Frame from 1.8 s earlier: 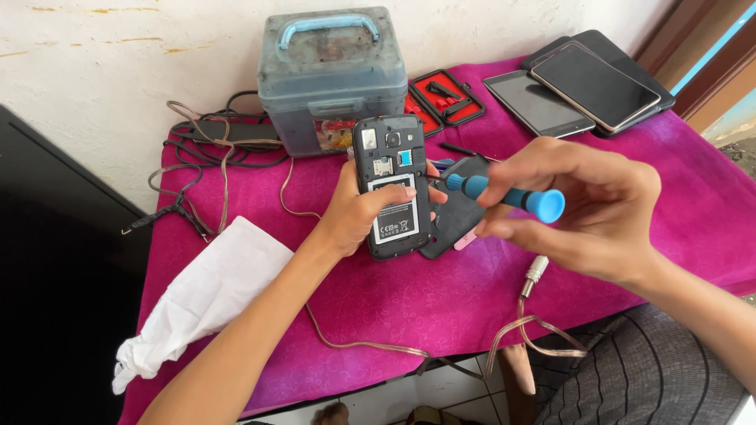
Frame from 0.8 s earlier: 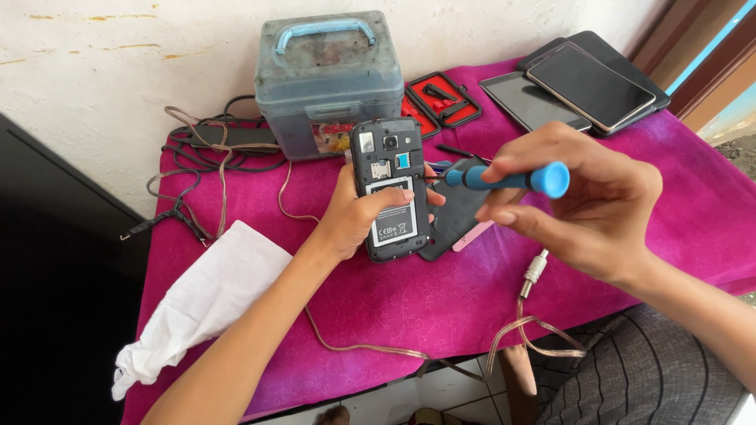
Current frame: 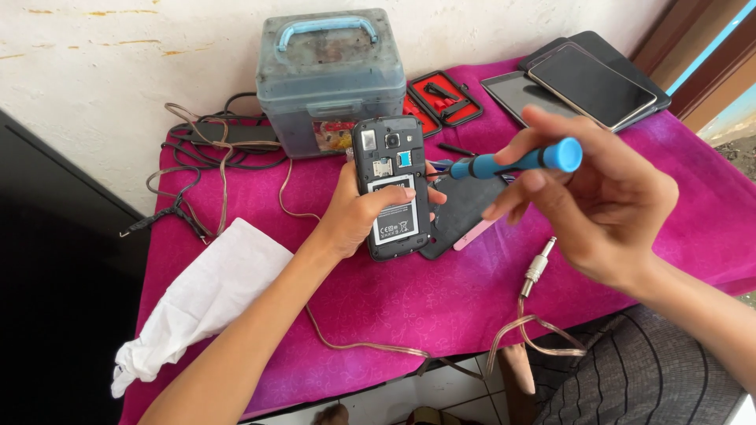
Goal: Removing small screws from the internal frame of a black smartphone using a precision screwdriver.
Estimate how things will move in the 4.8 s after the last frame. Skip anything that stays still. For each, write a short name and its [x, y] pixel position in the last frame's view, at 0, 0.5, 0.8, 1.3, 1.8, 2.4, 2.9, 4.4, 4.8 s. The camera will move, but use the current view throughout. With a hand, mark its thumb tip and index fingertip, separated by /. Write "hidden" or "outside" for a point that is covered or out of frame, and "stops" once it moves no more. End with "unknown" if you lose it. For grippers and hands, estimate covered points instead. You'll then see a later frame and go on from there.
blue and black precision screwdriver: [506, 164] [505, 168] [507, 176] [533, 167] [727, 110] [708, 163] [700, 164] [696, 159] [740, 149]
right hand: [524, 181]/[528, 123] [521, 184]/[526, 129] [497, 181]/[503, 158] [521, 171]/[497, 157] outside/[711, 99] [737, 139]/[703, 157] [657, 168]/[703, 152] [598, 202]/[658, 169] [638, 172]/[688, 157]

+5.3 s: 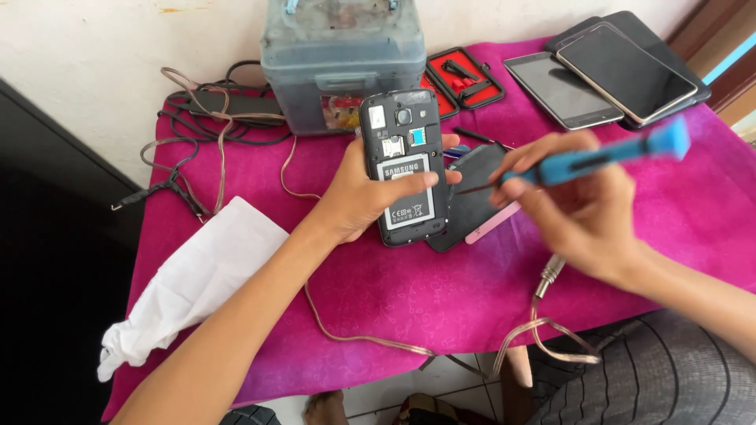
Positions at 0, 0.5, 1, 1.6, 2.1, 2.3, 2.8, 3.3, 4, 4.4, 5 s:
blue and black precision screwdriver: [569, 166] [546, 228] [542, 227] [542, 232] [539, 237] [543, 231] [539, 232] [532, 252] [535, 213] [528, 233] [529, 227]
right hand: [519, 182]/[530, 163] [493, 233]/[508, 219] [489, 234]/[502, 219] [486, 236]/[499, 223] [482, 242]/[496, 235] [487, 236]/[499, 225] [483, 239]/[498, 226] [491, 251]/[480, 236] [496, 228]/[496, 209] [498, 248]/[487, 217] [523, 242]/[511, 183]

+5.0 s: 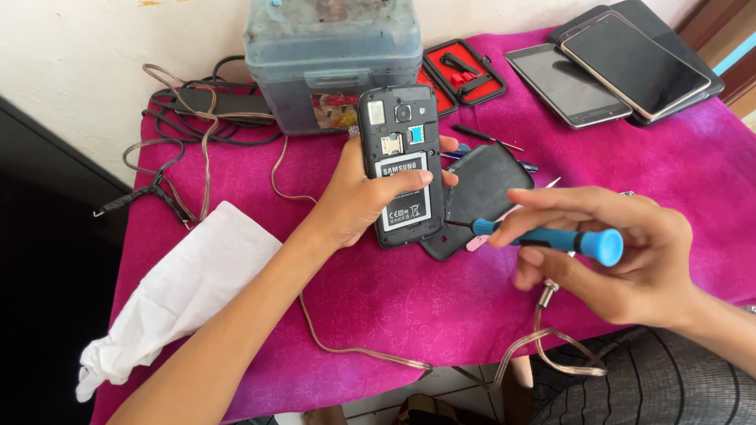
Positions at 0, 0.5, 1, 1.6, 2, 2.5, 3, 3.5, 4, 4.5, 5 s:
blue and black precision screwdriver: [532, 235] [538, 228] [537, 227] [526, 241] [525, 238] [521, 236] [513, 256] [519, 264] [527, 259] [534, 253] [534, 248]
right hand: [525, 251]/[512, 188] [541, 237]/[533, 184] [548, 245]/[535, 195] [532, 284]/[536, 238] [538, 277]/[550, 199] [556, 245]/[564, 190] [549, 287]/[550, 233] [548, 309]/[536, 264] [533, 306]/[542, 258] [534, 300]/[559, 258] [524, 271]/[540, 231]

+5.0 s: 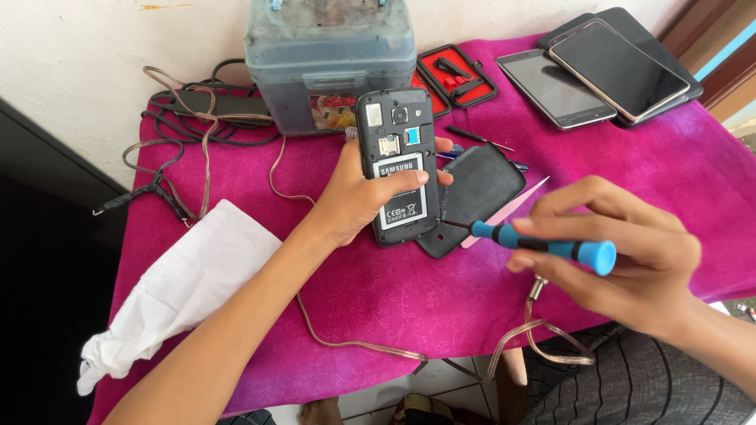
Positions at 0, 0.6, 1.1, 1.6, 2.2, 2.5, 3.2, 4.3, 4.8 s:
blue and black precision screwdriver: [526, 240] [584, 190] outside [750, 159] [743, 166] [736, 179] [714, 171] [682, 166] [555, 207]
tiny silver screw: hidden [462, 210] [610, 154] [621, 196] hidden hidden hidden hidden hidden
right hand: [517, 262]/[531, 223] [568, 194]/[551, 179] [702, 130]/[713, 121] [705, 157]/[702, 164] [676, 179]/[695, 168] [648, 201]/[691, 181] [624, 203]/[679, 174] [662, 148]/[662, 155] [544, 208]/[541, 183]

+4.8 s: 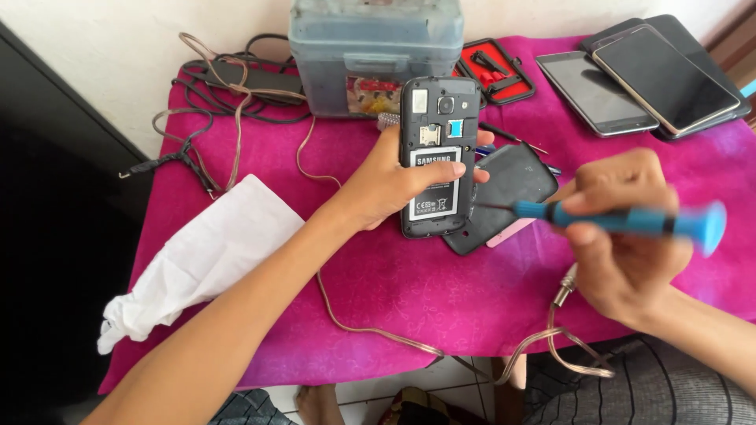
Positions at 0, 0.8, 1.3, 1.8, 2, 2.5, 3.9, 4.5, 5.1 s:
black smartphone with exposed battery: [438, 156] [436, 156] [439, 155] [440, 155] [439, 154] [438, 156] [438, 156] [461, 148] [445, 154]
blue and black precision screwdriver: [597, 217] [550, 260] [543, 272] [539, 272] [544, 257] [541, 268] [546, 271] [619, 201] [588, 206]
left hand: [466, 166]/[479, 128] [466, 166]/[480, 123] [467, 168]/[483, 127] [467, 167]/[481, 126] [468, 168]/[483, 130] [467, 167]/[480, 129] [465, 168]/[478, 131] [499, 152]/[518, 125] [513, 212]/[497, 170]
right hand: [586, 217]/[583, 191] [544, 266]/[541, 251] [530, 280]/[530, 260] [508, 286]/[517, 257] [524, 271]/[526, 238] [526, 287]/[521, 265] [534, 304]/[512, 268] [584, 187]/[564, 182] [527, 212]/[527, 197]

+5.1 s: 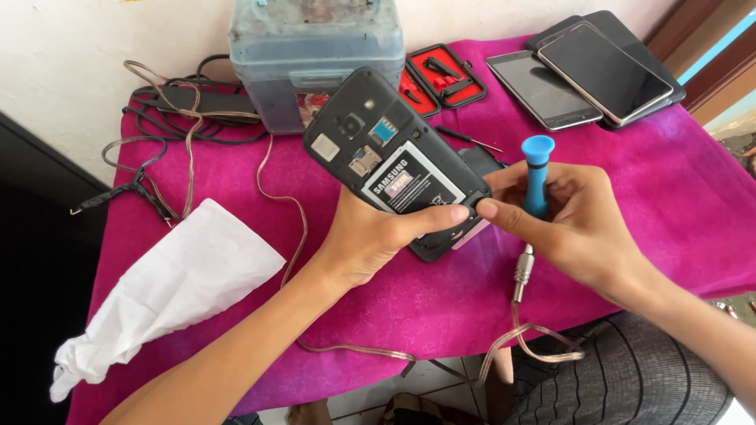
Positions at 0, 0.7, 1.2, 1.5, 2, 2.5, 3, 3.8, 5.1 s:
black smartphone with exposed battery: [396, 159] [381, 151] [383, 149] [383, 151] [383, 152] [382, 152] [380, 151] [371, 149] [372, 150]
blue and black precision screwdriver: [536, 198] [607, 204] [584, 230] [586, 231] [585, 233] [585, 234] [566, 261] [534, 211] [542, 232]
left hand: [463, 212]/[445, 172] [447, 191]/[423, 160] [447, 192]/[423, 161] [447, 194]/[424, 165] [447, 193]/[425, 163] [448, 194]/[424, 164] [446, 192]/[423, 165] [426, 179]/[407, 163] [437, 188]/[418, 162]
right hand: [481, 209]/[481, 195] [600, 205]/[586, 181] [576, 241]/[554, 219] [575, 240]/[556, 219] [576, 241]/[554, 221] [576, 244]/[550, 224] [554, 277]/[538, 244] [508, 227]/[495, 195] [529, 248]/[517, 231]

